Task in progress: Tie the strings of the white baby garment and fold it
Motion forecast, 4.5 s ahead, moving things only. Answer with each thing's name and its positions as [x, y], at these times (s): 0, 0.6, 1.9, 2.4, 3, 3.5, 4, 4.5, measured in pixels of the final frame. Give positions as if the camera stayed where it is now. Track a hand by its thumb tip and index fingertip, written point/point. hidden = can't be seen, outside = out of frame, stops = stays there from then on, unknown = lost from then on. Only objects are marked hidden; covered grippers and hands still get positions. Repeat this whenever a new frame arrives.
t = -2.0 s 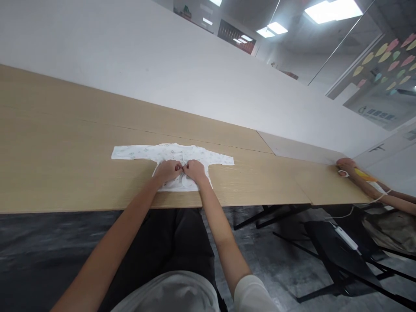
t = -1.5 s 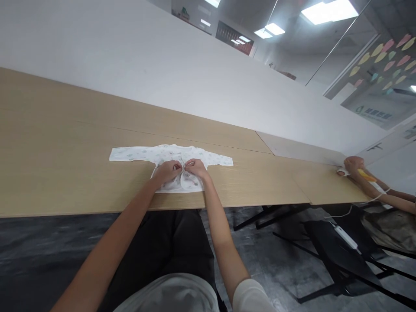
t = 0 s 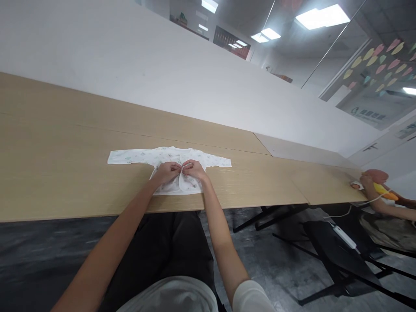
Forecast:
white patterned baby garment: [179, 170] [179, 170] [179, 170] [180, 170] [180, 172] [179, 171] [178, 174] [181, 136]
left hand: [181, 170]/[182, 170] [181, 169]/[181, 170] [178, 170]/[179, 169] [184, 164]/[184, 159] [184, 165]/[186, 158] [161, 157]/[158, 148] [147, 159]/[143, 153] [138, 113]/[125, 112]
right hand: [183, 173]/[183, 167] [182, 172]/[183, 168] [176, 189]/[178, 186] [177, 197]/[179, 186] [172, 207]/[179, 191] [198, 164]/[197, 164] [209, 161]/[210, 160] unknown

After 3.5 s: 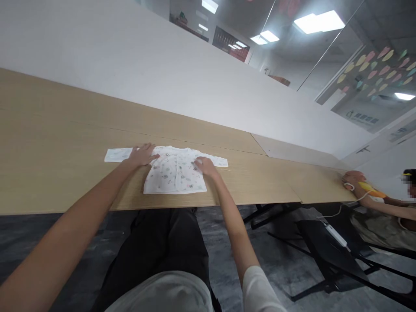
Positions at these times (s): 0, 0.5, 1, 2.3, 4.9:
white patterned baby garment: [176, 169] [175, 172] [179, 135] [179, 173] [177, 172]
left hand: [159, 155]/[156, 146] [145, 157]/[141, 151] [136, 111]/[124, 110] [105, 182]/[115, 172] unknown
right hand: [195, 163]/[194, 163] [206, 160]/[207, 159] unknown

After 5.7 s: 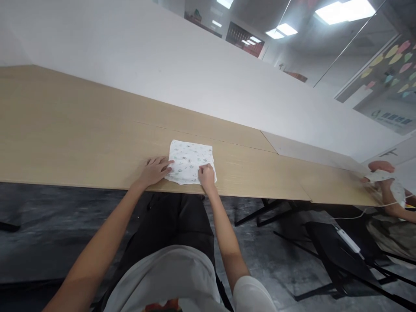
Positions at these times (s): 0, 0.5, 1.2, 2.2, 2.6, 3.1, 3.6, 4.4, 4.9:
left hand: [170, 168]/[172, 161] [173, 171]/[172, 161] [166, 178]/[174, 174] [174, 149]/[171, 143] [175, 151]/[172, 144] [174, 153]/[169, 140] [173, 150]/[166, 141] [171, 150]/[171, 147] [170, 152]/[169, 145]
right hand: [202, 169]/[198, 168] [203, 177]/[205, 170] [217, 179]/[210, 179] [212, 154]/[212, 152] [213, 155]/[217, 150] [213, 155]/[216, 148] [211, 155]/[212, 150] [211, 158]/[209, 157] [210, 158]/[209, 156]

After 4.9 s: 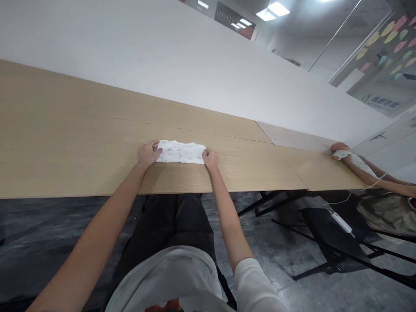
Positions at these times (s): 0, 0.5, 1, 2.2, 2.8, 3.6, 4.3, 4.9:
left hand: [160, 149]/[159, 143] [159, 147]/[159, 144] [164, 149]/[163, 146] [160, 149]/[159, 146] [160, 150]/[159, 146] [160, 150]/[158, 146] [160, 150]/[158, 145] [167, 142]/[167, 139]
right hand: [205, 153]/[203, 151] [206, 150]/[204, 150] [198, 154]/[196, 155] [208, 152]/[205, 152] [208, 152]/[205, 152] [208, 152]/[205, 152] [207, 152]/[205, 152] [201, 144]/[200, 143]

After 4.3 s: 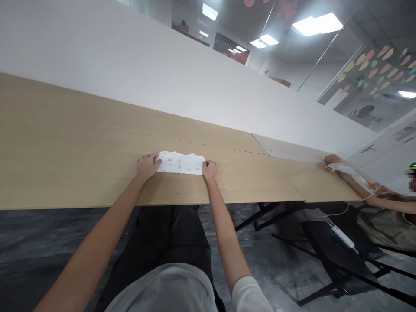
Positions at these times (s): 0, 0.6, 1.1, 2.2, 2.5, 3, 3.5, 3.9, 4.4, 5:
white patterned baby garment: [181, 163] [181, 163] [180, 164] [183, 178] [183, 184] [186, 178] [191, 179] [184, 174] stops
left hand: [160, 160]/[158, 156] [167, 153]/[166, 150] [170, 149]/[167, 150] [165, 164]/[153, 160] [155, 157]/[149, 158] [135, 157]/[130, 158] [152, 164]/[152, 164] [146, 161]/[150, 155] [179, 156]/[179, 157] [184, 158]/[184, 160]
right hand: [205, 162]/[204, 163] [200, 155]/[199, 154] [204, 160]/[200, 162] [207, 153]/[210, 156] [208, 162]/[213, 164] [219, 156]/[219, 158] [225, 161]/[226, 164] [203, 166]/[204, 163] [188, 155]/[185, 157] [189, 158]/[185, 159]

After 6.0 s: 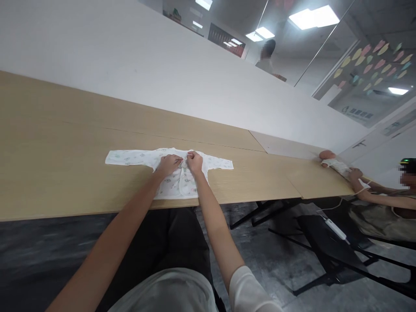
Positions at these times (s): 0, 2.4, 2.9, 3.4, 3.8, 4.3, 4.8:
left hand: [181, 160]/[184, 162] [180, 175]/[180, 176] [185, 173]/[183, 175] unknown
right hand: [190, 156]/[187, 154] [185, 177]/[184, 182] [186, 176]/[184, 177] [185, 176]/[185, 175] [183, 174]/[187, 171] [188, 176]/[189, 171] unknown

